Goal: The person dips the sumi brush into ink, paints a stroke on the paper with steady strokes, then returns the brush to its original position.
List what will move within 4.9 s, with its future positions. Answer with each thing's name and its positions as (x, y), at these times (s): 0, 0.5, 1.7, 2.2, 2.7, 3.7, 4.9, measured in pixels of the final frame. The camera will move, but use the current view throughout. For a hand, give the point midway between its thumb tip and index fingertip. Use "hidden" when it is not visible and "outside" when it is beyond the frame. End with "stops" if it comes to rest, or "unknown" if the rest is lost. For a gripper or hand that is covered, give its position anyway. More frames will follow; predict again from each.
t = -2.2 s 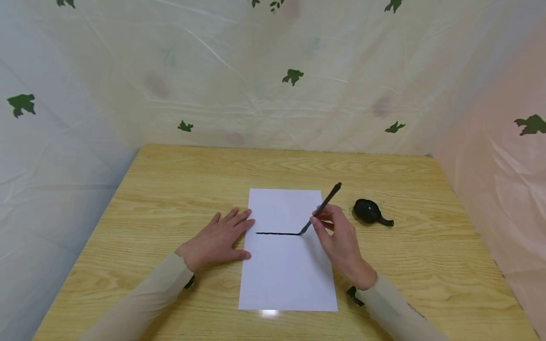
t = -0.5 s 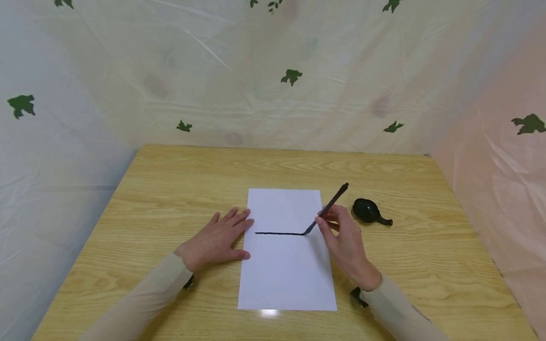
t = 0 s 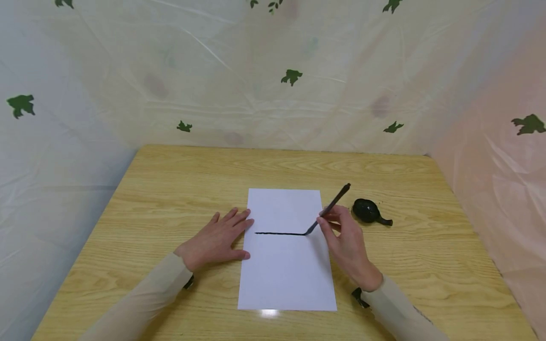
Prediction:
black sumi brush: (328, 208) (330, 208) (333, 208) (334, 208) (336, 207) (342, 206) (403, 209)
right hand: (322, 216) (323, 216) (327, 216) (328, 216) (329, 215) (335, 213) (389, 209)

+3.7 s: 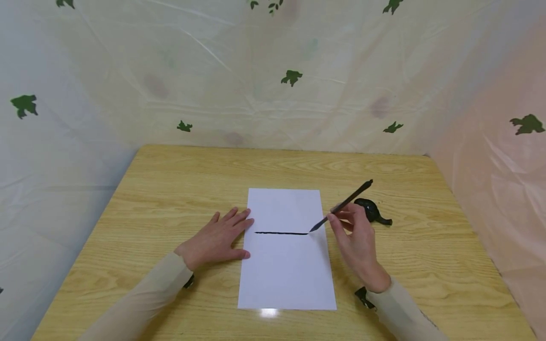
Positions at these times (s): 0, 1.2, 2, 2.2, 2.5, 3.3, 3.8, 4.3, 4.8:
black sumi brush: (342, 206) (403, 209) (429, 212) (425, 213) (417, 221) (384, 239) (377, 241) stops
right hand: (335, 212) (388, 209) (416, 206) (414, 207) (408, 213) (385, 236) (383, 239) (383, 246) (384, 246)

